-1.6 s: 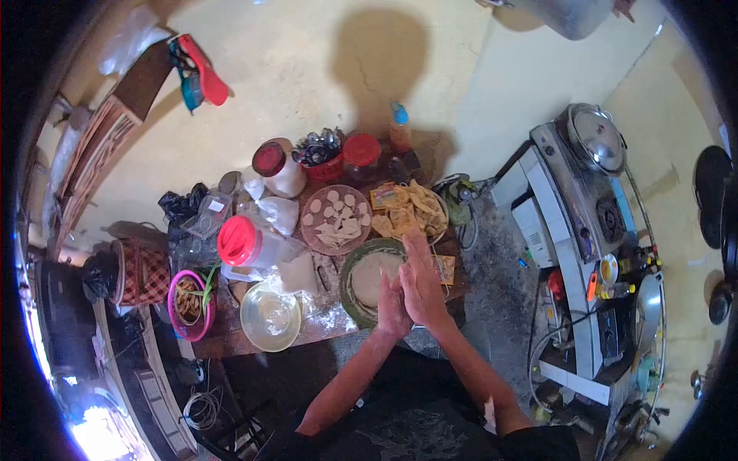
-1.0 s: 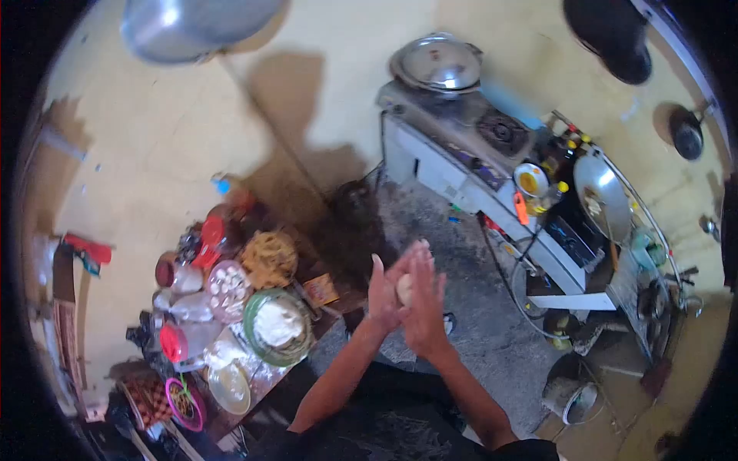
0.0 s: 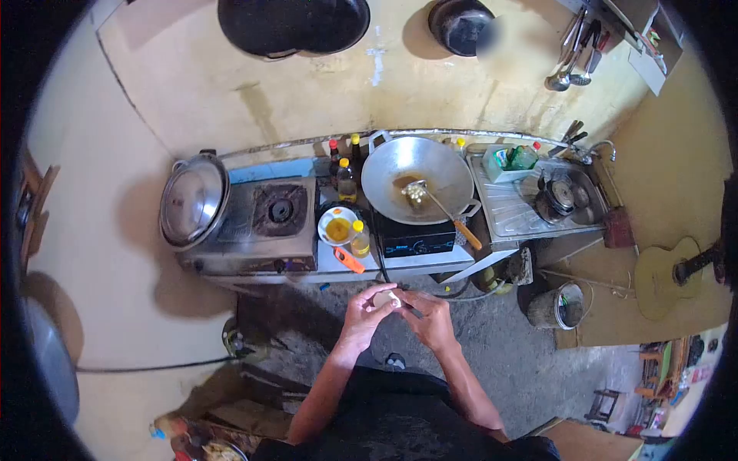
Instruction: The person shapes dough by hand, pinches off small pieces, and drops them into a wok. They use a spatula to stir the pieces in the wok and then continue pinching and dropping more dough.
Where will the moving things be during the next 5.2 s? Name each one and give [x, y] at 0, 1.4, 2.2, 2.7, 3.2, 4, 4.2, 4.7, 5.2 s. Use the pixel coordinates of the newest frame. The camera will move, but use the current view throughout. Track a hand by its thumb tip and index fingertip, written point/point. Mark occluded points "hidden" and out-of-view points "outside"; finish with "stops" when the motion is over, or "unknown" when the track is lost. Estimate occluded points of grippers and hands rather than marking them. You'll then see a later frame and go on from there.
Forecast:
lump of white dough: [386, 300] [425, 208] [392, 188] [404, 175] [401, 167] [409, 166] [405, 169] [409, 175] [409, 177]
left hand: [395, 304]/[394, 286] [434, 207]/[432, 209] [384, 182]/[392, 178] [386, 167]/[403, 161] [380, 163]/[399, 152] [382, 165]/[403, 153] [377, 167]/[400, 155] [382, 173]/[402, 161] [402, 166]/[409, 164]
right hand: [398, 313]/[398, 293] [444, 209]/[440, 196] [472, 182]/[472, 178] [440, 194]/[437, 191] [417, 204]/[416, 179] [414, 205]/[413, 177] [421, 209]/[423, 182] [427, 210]/[426, 186] [474, 195]/[472, 188]

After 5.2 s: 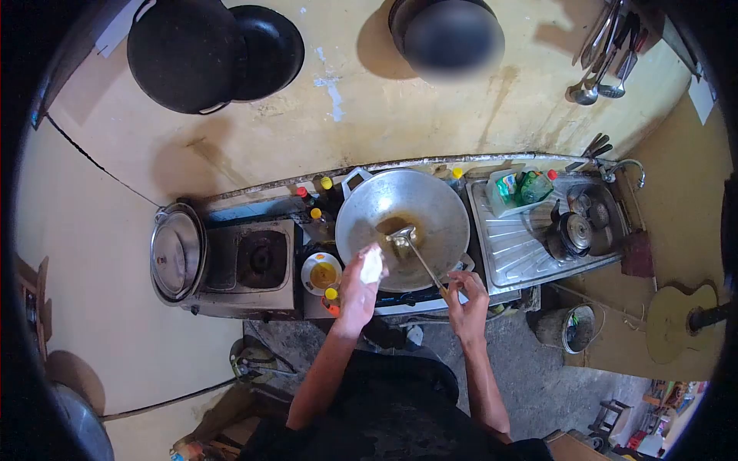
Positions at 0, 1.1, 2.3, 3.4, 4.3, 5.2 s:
lump of white dough: [371, 265] [386, 302] [367, 266] [365, 255] stops
left hand: [360, 254]/[373, 245] [400, 296]/[395, 298] [335, 259]/[366, 251] [329, 253]/[363, 237] stops
right hand: [453, 287]/[453, 276] [412, 302]/[410, 294] [376, 316]/[376, 302] [382, 320]/[384, 286] [369, 329]/[367, 294] [372, 328]/[369, 293]

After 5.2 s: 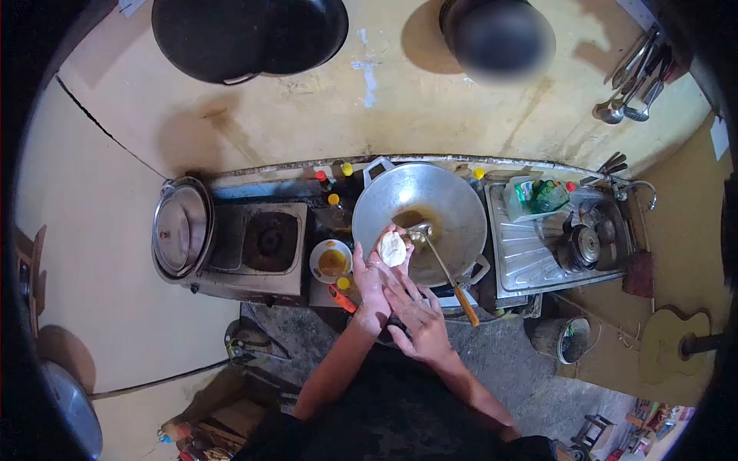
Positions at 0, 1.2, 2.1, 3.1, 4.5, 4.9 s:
lump of white dough: [392, 248] [412, 302] [400, 257] [386, 246] [393, 246] [394, 245]
left hand: [355, 242]/[392, 227] [421, 300]/[426, 297] [368, 247]/[405, 243] [346, 245]/[388, 230] [343, 244]/[394, 228] [348, 243]/[396, 226]
right hand: [395, 324]/[395, 288] [429, 301]/[427, 294] [405, 313]/[402, 295] [409, 323]/[394, 287] [406, 317]/[385, 286] [420, 314]/[401, 285]

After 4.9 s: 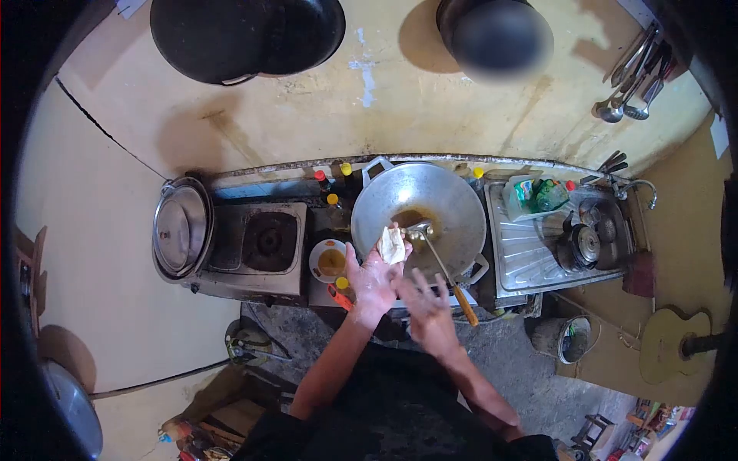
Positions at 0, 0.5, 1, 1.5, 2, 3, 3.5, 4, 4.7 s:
lump of white dough: [392, 244] [403, 255] [414, 287] [391, 278] [399, 259] [395, 253] [387, 249] [393, 249] [395, 244]
left hand: [346, 242]/[394, 226] [391, 243]/[410, 238] [424, 285]/[425, 281] [402, 267]/[403, 270] [386, 246]/[401, 246] [360, 241]/[395, 240] [349, 239]/[389, 235] [355, 237]/[395, 232] [356, 234]/[396, 228]
right hand: [418, 314]/[398, 284] [469, 286]/[475, 262] [430, 298]/[430, 278] [443, 302]/[440, 298] [414, 299]/[410, 289] [407, 319]/[393, 289] [410, 321]/[394, 287] [403, 323]/[385, 287] [412, 313]/[398, 277]

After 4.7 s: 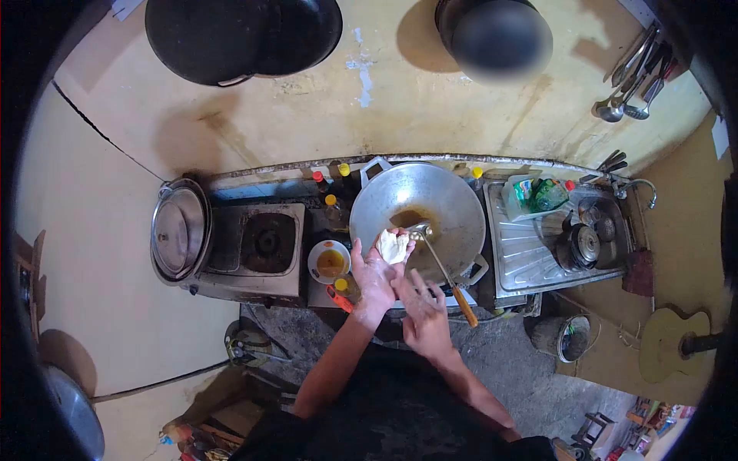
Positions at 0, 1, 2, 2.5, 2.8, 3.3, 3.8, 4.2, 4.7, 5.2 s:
lump of white dough: [393, 247] [413, 258] [390, 251] [387, 254] [385, 254] [389, 253] [389, 253] [391, 254] [383, 255] [385, 238]
left hand: [354, 236]/[395, 230] [409, 251]/[422, 240] [362, 238]/[394, 234] [352, 244]/[393, 239] [347, 247]/[388, 238] [347, 246]/[389, 237] [350, 248]/[394, 239] [353, 247]/[391, 235] [346, 250]/[384, 240] [349, 232]/[384, 222]
right hand: [411, 316]/[397, 280] [444, 279]/[449, 258] [401, 314]/[389, 295] [407, 322]/[390, 287] [405, 326]/[391, 288] [396, 337]/[382, 293] [408, 320]/[399, 280] [394, 325]/[379, 290] [407, 319]/[391, 287] [422, 311]/[408, 277]

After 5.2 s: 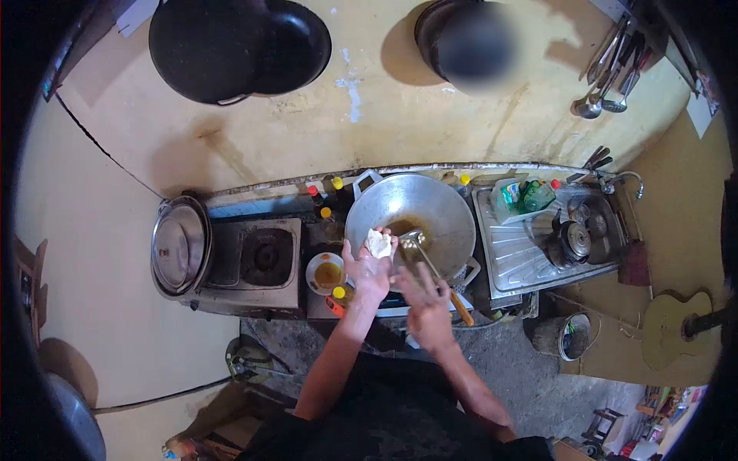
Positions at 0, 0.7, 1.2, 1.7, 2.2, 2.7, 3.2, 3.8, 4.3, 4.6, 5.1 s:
lump of white dough: [378, 243] [409, 280] [410, 291] [383, 266] [388, 247] [383, 248] [389, 251] [380, 255] [384, 257] [404, 274] [409, 281]
small dough piece: hidden hidden hidden [469, 262] hidden hidden hidden hidden [395, 300] [426, 268] hidden
left hand: [344, 239]/[377, 228] [403, 268]/[423, 262] [417, 281]/[417, 291] [371, 251]/[388, 253] [357, 243]/[390, 233] [350, 246]/[384, 233] [353, 249]/[387, 235] [348, 252]/[381, 237] [358, 251]/[387, 241] [400, 266]/[413, 257] [418, 278]/[421, 276]
right hand: [417, 309]/[402, 277] [436, 283]/[437, 265] [427, 283]/[424, 277] [481, 257]/[470, 250] [406, 317]/[390, 282] [404, 322]/[387, 284] [397, 316]/[377, 281] [397, 309]/[390, 285] [399, 306]/[397, 295] [428, 274]/[428, 262] [427, 280]/[427, 272]

